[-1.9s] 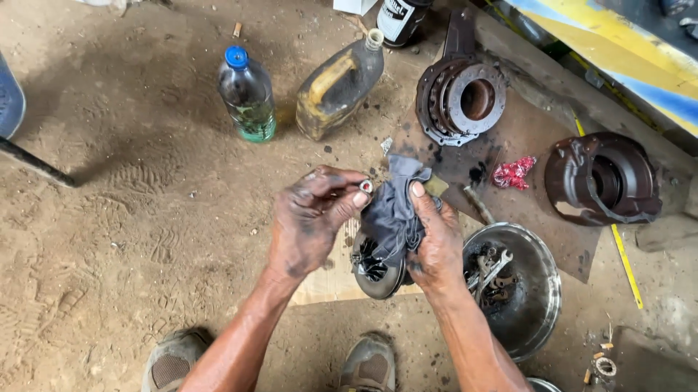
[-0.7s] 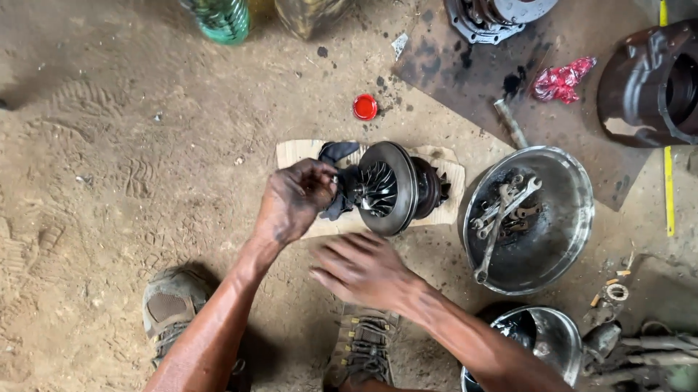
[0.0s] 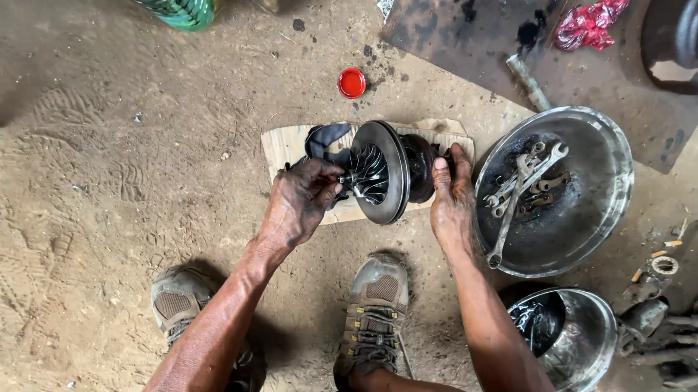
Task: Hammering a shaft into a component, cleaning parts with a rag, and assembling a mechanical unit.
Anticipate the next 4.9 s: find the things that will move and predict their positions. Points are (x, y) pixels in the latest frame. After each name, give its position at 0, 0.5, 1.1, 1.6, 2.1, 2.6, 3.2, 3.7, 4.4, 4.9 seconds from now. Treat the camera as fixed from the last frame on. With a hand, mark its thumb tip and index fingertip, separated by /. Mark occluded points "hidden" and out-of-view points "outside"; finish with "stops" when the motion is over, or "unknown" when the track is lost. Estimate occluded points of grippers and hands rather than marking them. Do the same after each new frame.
left hand: (339, 183)/(343, 172) (343, 186)/(341, 177) (343, 179)/(346, 170) (345, 179)/(347, 169) (346, 180)/(344, 170) (347, 182)/(341, 174) (347, 165)/(339, 176) (346, 175)/(344, 174) (347, 183)/(342, 191) (352, 175)/(352, 174)
right hand: (442, 161)/(454, 145) (444, 160)/(456, 144) (447, 160)/(461, 142) (447, 158)/(462, 139) (447, 158)/(463, 138) (445, 160)/(462, 140) (445, 160)/(462, 141) (462, 159)/(462, 150) (448, 158)/(450, 151) (448, 160)/(450, 152)

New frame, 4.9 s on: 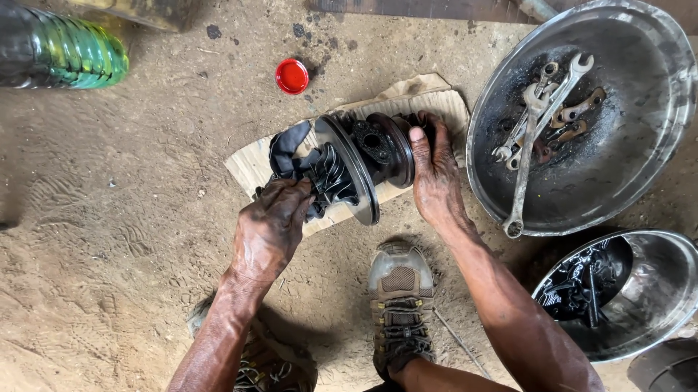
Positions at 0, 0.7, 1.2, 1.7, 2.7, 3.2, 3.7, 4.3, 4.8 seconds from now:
left hand: (308, 191)/(310, 188) (312, 191)/(310, 185) (305, 195)/(308, 183) (302, 191)/(307, 188) (298, 179)/(315, 211) (307, 198)/(300, 185) (302, 183)/(303, 214) (313, 190)/(304, 193) (301, 172)/(315, 190)
right hand: (419, 133)/(426, 117) (419, 132)/(425, 118) (420, 133)/(426, 118) (418, 133)/(427, 117) (416, 131)/(429, 115) (421, 139)/(441, 116) (427, 139)/(440, 115) (420, 128)/(437, 121) (418, 133)/(425, 121)

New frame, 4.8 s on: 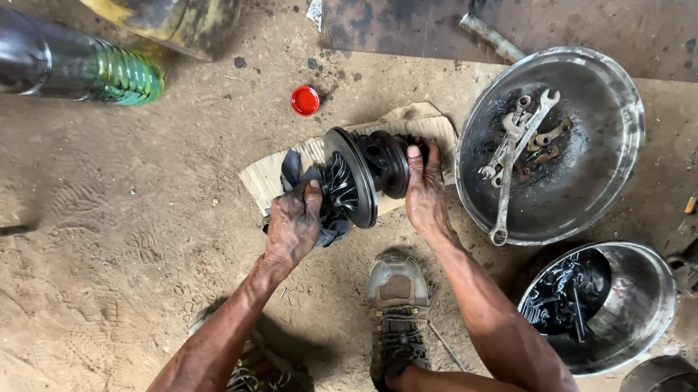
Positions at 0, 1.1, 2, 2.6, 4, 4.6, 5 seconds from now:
small metal shaft nut: hidden hidden (316, 211) (312, 197) hidden (313, 204) (320, 204)
shiny combination wrench: (526, 136) (526, 136) (240, 203) (323, 240) (291, 144) (279, 140) (292, 252)
left hand: (312, 183)/(322, 202) (310, 172)/(311, 202) (274, 218)/(286, 226) (313, 248)/(338, 241) (312, 153)/(310, 182) (310, 165)/(306, 193) (300, 223)/(296, 217)
right hand: (415, 152)/(420, 144) (519, 154)/(523, 158) (415, 200)/(421, 165) (416, 130)/(416, 132) (411, 138)/(410, 139) stops

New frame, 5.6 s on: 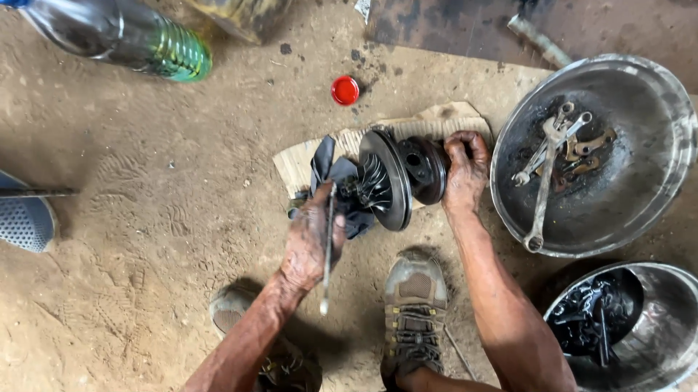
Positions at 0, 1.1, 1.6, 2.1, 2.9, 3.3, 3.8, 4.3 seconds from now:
shiny combination wrench: (328, 246) (322, 145) (313, 152) (348, 164) (296, 192) (336, 240) (353, 235) (322, 139)
left hand: (336, 215)/(339, 186) (346, 137)/(341, 175) (325, 159)/(336, 183) (348, 179)/(349, 198) (314, 181)/(324, 182) (345, 231)/(351, 218) (354, 224)/(360, 212) (350, 152)/(347, 184)

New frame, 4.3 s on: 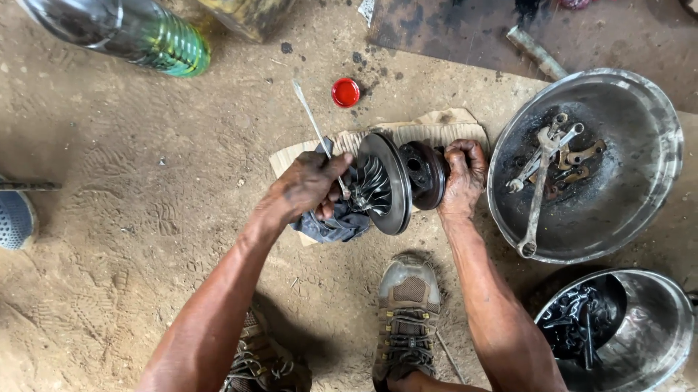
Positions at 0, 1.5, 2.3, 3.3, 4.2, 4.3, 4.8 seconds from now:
shiny combination wrench: (321, 138) (354, 250) (340, 257) (348, 215) (332, 263) (335, 254) (333, 238)
left hand: (349, 153)/(344, 184) (358, 213)/(357, 207) (333, 234)/(360, 206) (350, 187)/(347, 199) (337, 214)/(334, 217) (344, 231)/(339, 231) (347, 221)/(352, 206)

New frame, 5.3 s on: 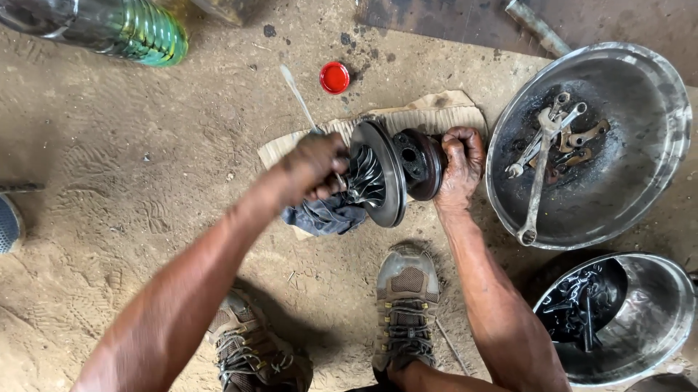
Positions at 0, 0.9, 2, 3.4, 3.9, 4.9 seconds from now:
shiny combination wrench: (313, 124) (338, 239) (280, 146) (319, 211) (313, 200) (317, 190)
left hand: (337, 137)/(340, 156) (347, 217)/(344, 207) (313, 171)/(312, 195) (333, 174)/(323, 176) (320, 156)/(316, 158) (343, 184)/(330, 176)

